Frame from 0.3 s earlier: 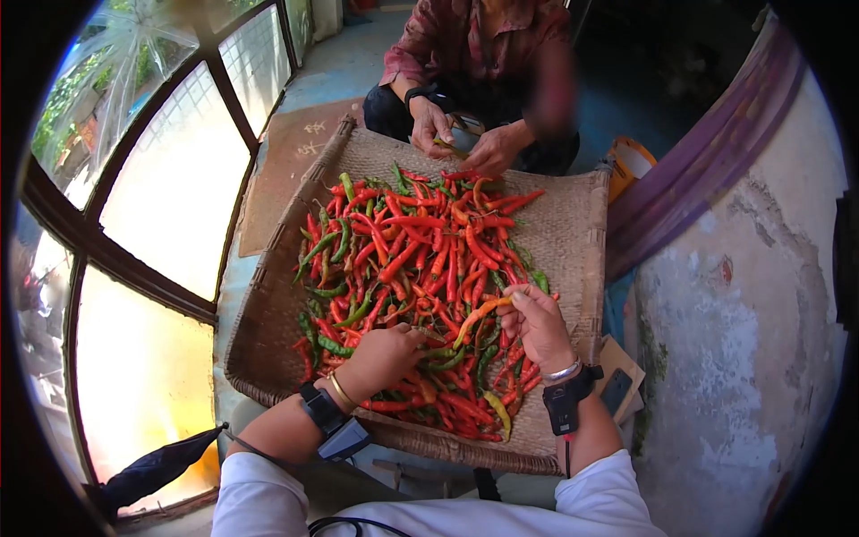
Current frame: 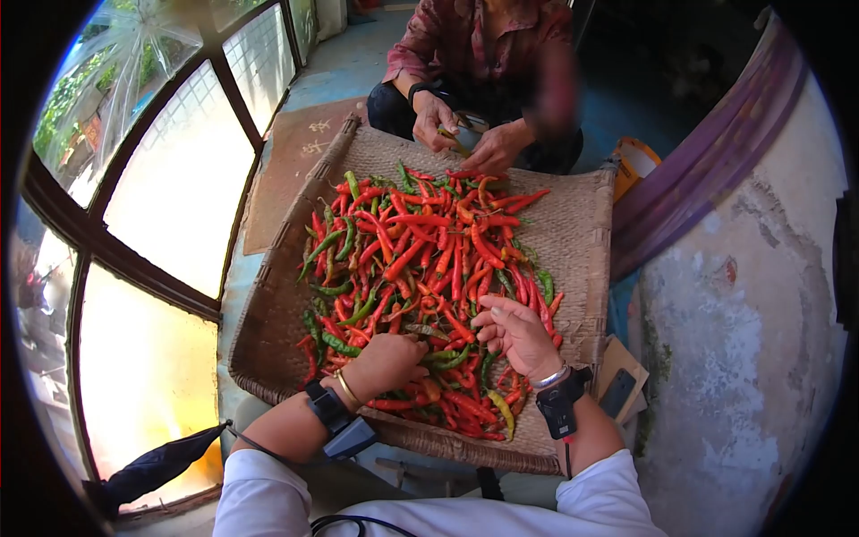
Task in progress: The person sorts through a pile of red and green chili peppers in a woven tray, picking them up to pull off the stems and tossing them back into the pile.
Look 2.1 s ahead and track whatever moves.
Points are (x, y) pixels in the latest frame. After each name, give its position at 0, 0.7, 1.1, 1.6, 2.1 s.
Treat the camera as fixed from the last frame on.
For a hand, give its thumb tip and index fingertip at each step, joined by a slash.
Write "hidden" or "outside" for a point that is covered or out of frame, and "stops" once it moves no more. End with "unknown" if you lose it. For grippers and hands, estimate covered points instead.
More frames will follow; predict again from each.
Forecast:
green chili pepper: (438, 354) (446, 329) (449, 348) (520, 256) (520, 256)
left hand: (422, 372)/(418, 355) (430, 350)/(426, 340) (435, 364)/(435, 350) (398, 322)/(392, 316) (405, 298)/(404, 295)
right hand: (497, 310)/(482, 301) (453, 347)/(447, 346) (469, 331)/(461, 335) (510, 300)/(494, 297) (467, 330)/(454, 330)

